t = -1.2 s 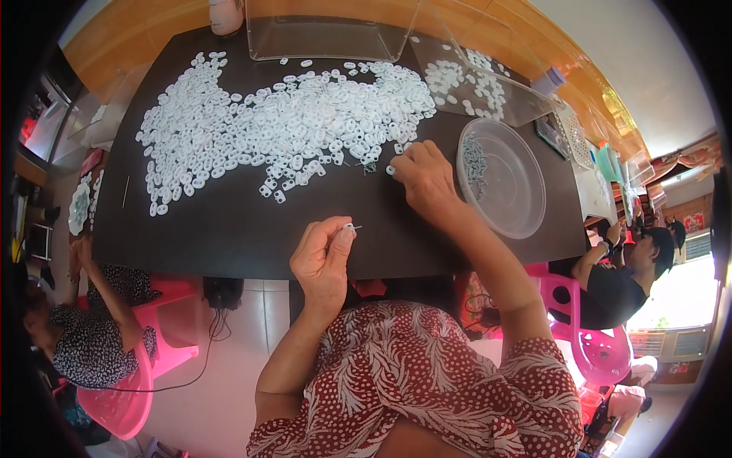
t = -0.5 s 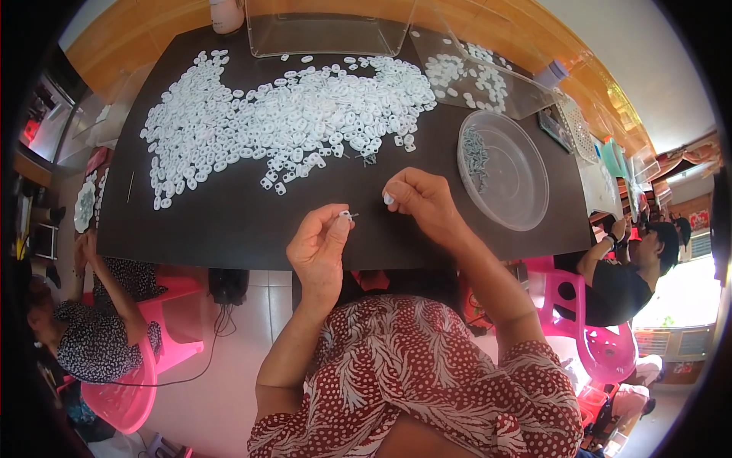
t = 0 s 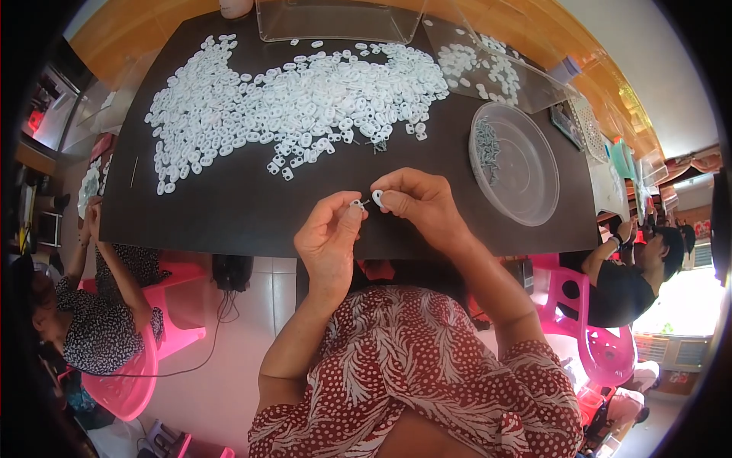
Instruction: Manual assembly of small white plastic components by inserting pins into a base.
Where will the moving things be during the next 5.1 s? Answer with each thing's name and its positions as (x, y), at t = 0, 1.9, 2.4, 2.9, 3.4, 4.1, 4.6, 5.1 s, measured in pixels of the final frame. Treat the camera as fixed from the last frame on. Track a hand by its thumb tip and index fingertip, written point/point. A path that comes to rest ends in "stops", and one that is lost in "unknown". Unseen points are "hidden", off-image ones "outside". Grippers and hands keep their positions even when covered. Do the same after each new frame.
white plastic base with metal pin: (357, 205) (366, 213) (364, 217) (360, 223) (358, 221) (361, 224) (481, 78) hidden
white oval plastic shell: (377, 197) (364, 205) (363, 209) (360, 216) (356, 216) (360, 220) (481, 75) hidden
left hand: (356, 206)/(356, 195) (352, 207)/(354, 191) (351, 212)/(356, 198) (345, 220)/(351, 208) (341, 221)/(347, 208) (346, 224)/(354, 214) (346, 198)/(347, 182) (325, 163)/(333, 154)
right hand: (384, 195)/(375, 192) (370, 222)/(365, 196) (368, 224)/(367, 201) (364, 226)/(365, 201) (362, 227)/(362, 202) (364, 226)/(365, 210) (486, 84)/(490, 69) (490, 57)/(484, 46)

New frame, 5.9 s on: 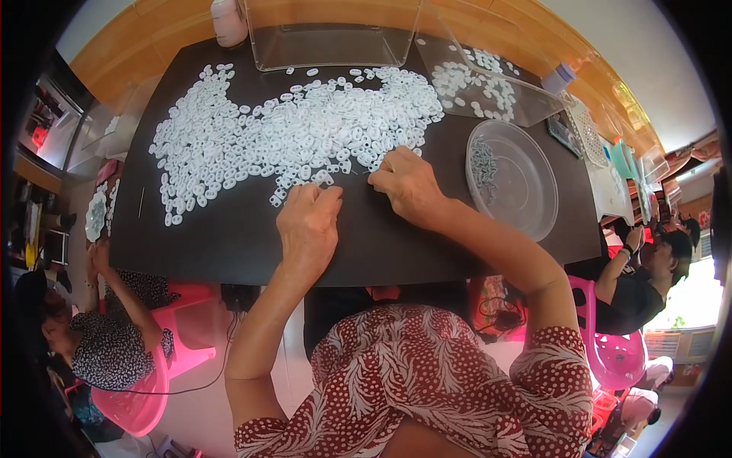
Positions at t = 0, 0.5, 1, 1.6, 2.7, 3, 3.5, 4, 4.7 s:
small white plastic base: hidden hidden hidden hidden (347, 214) (355, 227) (355, 233) stops
small metal pin: hidden hidden hidden hidden (363, 218) (363, 231) stops
left hand: (336, 204)/(340, 192) (313, 183)/(317, 178) (330, 184)/(335, 178) (341, 171)/(346, 163) (344, 210)/(347, 209) (354, 226)/(354, 223) (356, 233)/(356, 229) stops
right hand: (383, 184)/(377, 183) (387, 196)/(385, 192) (393, 201)/(390, 190) (385, 207)/(385, 198) (370, 223)/(368, 207) (370, 233)/(368, 215) (370, 238)/(367, 223) (369, 238)/(369, 226) (373, 235)/(374, 233)

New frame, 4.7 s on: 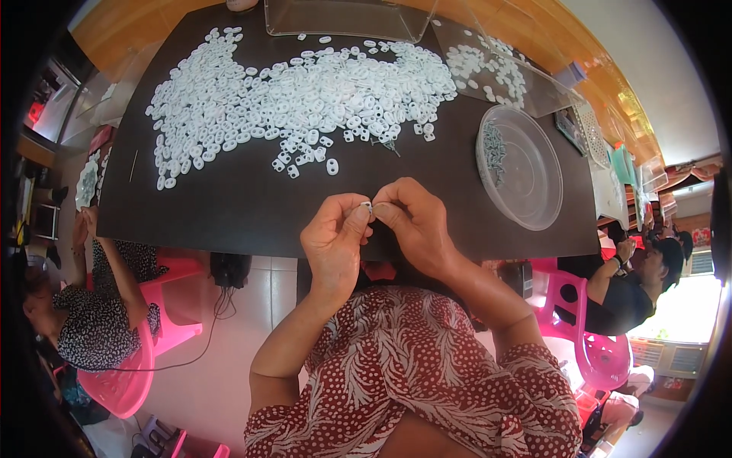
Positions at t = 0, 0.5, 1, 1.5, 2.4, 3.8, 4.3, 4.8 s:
small white plastic base: (366, 205) (369, 197) (370, 201) (370, 203) (369, 206) (372, 215) (373, 217) (373, 222)
white oval plastic shell: (428, 128) (428, 128) (424, 127) (420, 127) (386, 193) (369, 207) (373, 210) (372, 214)
right hand: (382, 208)/(383, 205) (405, 182)/(407, 181) (429, 129)/(438, 131) (424, 127)/(435, 126) (396, 194)/(388, 185) (378, 223)/(375, 203) stops

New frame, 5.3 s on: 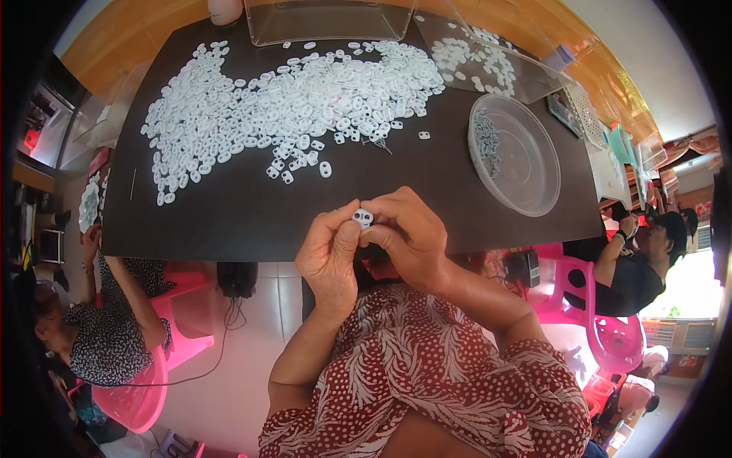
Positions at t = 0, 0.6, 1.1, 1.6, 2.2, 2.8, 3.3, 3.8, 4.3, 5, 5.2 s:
small white plastic base: (364, 222) (361, 231) (361, 232) (358, 233) (473, 94) hidden hidden hidden hidden hidden hidden
white oval plastic shell: (363, 216) (360, 225) (361, 227) (357, 230) (475, 90) hidden hidden hidden hidden hidden hidden
small white plastic base: (424, 135) (424, 135) (424, 135) (424, 135) (424, 135) hidden hidden (374, 201) (359, 194) stops
left hand: (351, 223)/(355, 205) (351, 232)/(353, 217) (350, 233)/(353, 220) (346, 232)/(350, 222) (364, 176)/(370, 164) (426, 143)/(424, 141) (435, 150)/(434, 147) (378, 208)/(374, 199) (363, 196)/(359, 191) (355, 189)/(353, 185) (356, 193)/(354, 184)
right hand: (372, 227)/(369, 203) (368, 236)/(367, 211) (363, 238)/(365, 213) (362, 234)/(363, 217) (480, 100)/(484, 89) (518, 32)/(514, 29) (477, 94)/(476, 86) (402, 152)/(401, 145) (394, 151)/(396, 154) (374, 188)/(371, 184) (371, 187)/(369, 183)

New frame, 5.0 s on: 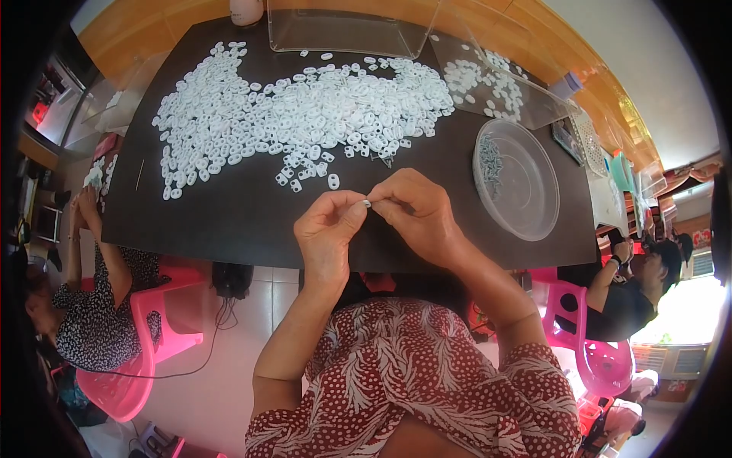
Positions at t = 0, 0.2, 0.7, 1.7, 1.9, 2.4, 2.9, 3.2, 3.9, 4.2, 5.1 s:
small white plastic base: (366, 203) (364, 203) (358, 210) (366, 216) (362, 213) (348, 211) (324, 207) (325, 209) (355, 211) (365, 217) (384, 217)
small metal pin: (371, 202) (368, 202) (367, 213) (369, 216) (366, 215) (354, 212) (332, 204) (335, 206) (362, 213) (373, 215) hidden
white oval plastic shell: (333, 181) (333, 181) (333, 181) (333, 181) (333, 181) (333, 181) (337, 177) (354, 196) (370, 211) (380, 207) (390, 211)
left hand: (362, 203)/(361, 198) (363, 207)/(362, 198) (355, 209)/(358, 203) (361, 218)/(361, 211) (360, 218)/(361, 213) (345, 213)/(346, 207) (321, 209)/(321, 201) (325, 210)/(325, 202) (351, 212)/(354, 204) (362, 220)/(362, 209) (384, 220)/(382, 205)
right hand: (381, 203)/(378, 200) (378, 203)/(376, 199) (376, 213)/(374, 199) (372, 216)/(371, 207) (373, 215)/(375, 207) (363, 207)/(366, 210) (341, 179)/(346, 173) (356, 202)/(359, 191) (376, 206)/(368, 210) (390, 207)/(380, 203) (400, 214)/(397, 203)

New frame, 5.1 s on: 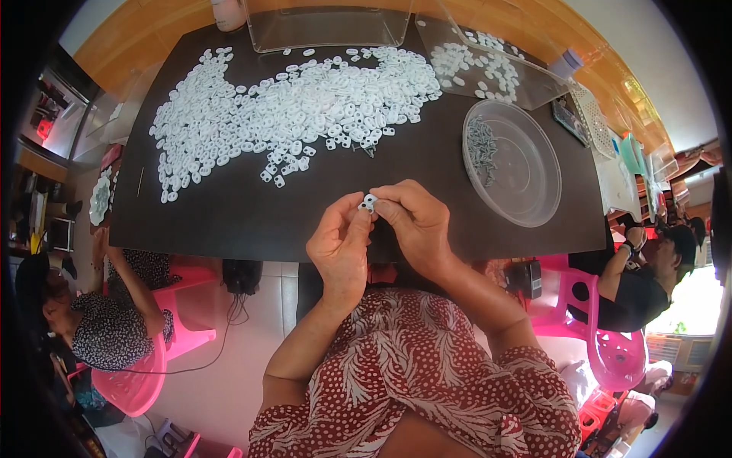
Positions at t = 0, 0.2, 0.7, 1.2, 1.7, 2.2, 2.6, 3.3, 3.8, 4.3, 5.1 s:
small white plastic base: (365, 207) (367, 206) (370, 205) (380, 211) (381, 214) (378, 219) (374, 222) (373, 231) (374, 234) (367, 235) (364, 237)
white oval plastic shell: (369, 200) (370, 201) (371, 201) (381, 204) (381, 207) (379, 213) (373, 216) (373, 226) (374, 230) (367, 231) (364, 234)
left hand: (365, 210)/(363, 195) (368, 209)/(364, 191) (366, 206)/(363, 186) (371, 209)/(370, 191) (374, 215)/(372, 197) (371, 220)/(369, 200) (366, 221)/(365, 206) (363, 231)/(364, 219) (361, 232)/(365, 226) (354, 235)/(359, 227) (355, 240)/(358, 234)
right hand: (382, 204)/(378, 193) (384, 205)/(379, 192) (381, 218)/(376, 193) (386, 222)/(383, 194) (387, 224)/(386, 196) (385, 226)/(384, 204) (379, 231)/(379, 207) (376, 234)/(379, 214) (374, 236)/(379, 220) (370, 238)/(375, 219) (366, 235)/(369, 225)

